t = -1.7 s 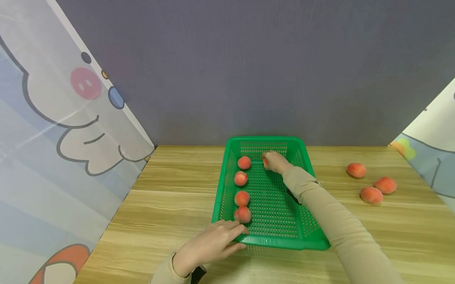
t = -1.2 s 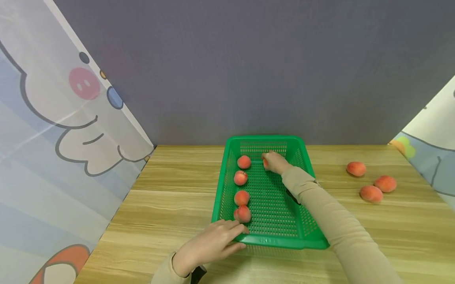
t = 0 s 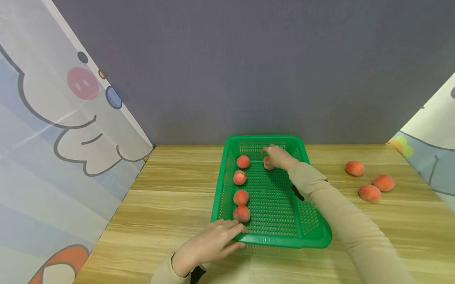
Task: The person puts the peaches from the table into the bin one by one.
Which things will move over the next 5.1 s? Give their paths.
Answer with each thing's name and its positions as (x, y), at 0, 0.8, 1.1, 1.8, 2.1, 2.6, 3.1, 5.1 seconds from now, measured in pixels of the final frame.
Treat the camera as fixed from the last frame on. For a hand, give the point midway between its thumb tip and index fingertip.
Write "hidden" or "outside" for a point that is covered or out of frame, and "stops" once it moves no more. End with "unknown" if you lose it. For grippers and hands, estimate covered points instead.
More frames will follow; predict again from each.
right hand: (264, 159) (267, 148) (275, 147) (307, 145) (325, 150) (354, 160) (364, 172) unknown

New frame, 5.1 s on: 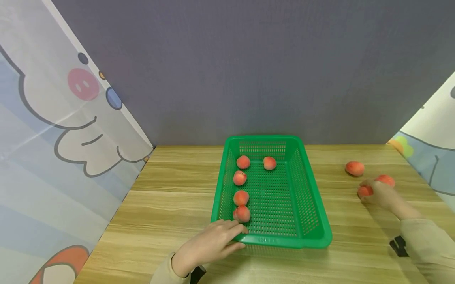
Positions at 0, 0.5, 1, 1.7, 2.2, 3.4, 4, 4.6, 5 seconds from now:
red peach: hidden hidden (368, 189) (361, 174) (351, 162) (314, 138) (288, 143) (270, 150) (266, 157)

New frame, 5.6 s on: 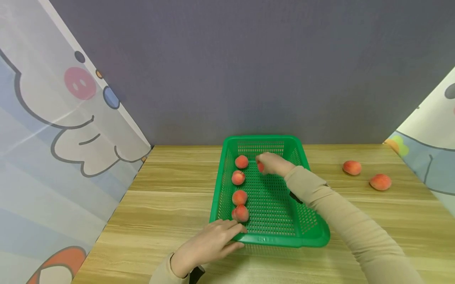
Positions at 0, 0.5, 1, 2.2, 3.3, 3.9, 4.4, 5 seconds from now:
red peach: (262, 166) (265, 173) (266, 176) (267, 177) (270, 175) stops
right hand: (261, 171) (265, 177) (265, 179) (265, 180) (262, 170) (263, 163) (275, 153) (300, 146)

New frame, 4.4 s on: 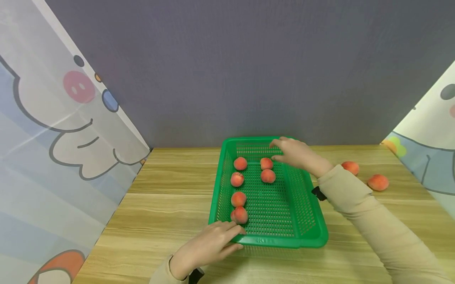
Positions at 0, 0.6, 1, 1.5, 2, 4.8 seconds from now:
right hand: (273, 155) (297, 148) (317, 145) (333, 151) (342, 157) unknown

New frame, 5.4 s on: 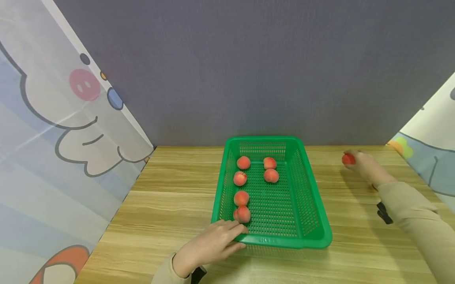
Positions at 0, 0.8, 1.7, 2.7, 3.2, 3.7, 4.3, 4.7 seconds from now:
red peach: (349, 159) (338, 152) (314, 148) (277, 159) (265, 171) (264, 181) (266, 188) hidden
right hand: (350, 160) (339, 151) (315, 151) (279, 164) (266, 174) (263, 184) (261, 186) unknown

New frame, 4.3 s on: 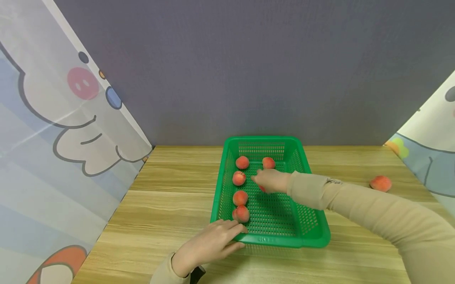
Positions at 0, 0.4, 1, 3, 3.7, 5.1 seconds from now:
red peach: (265, 188) hidden hidden (278, 198) stops

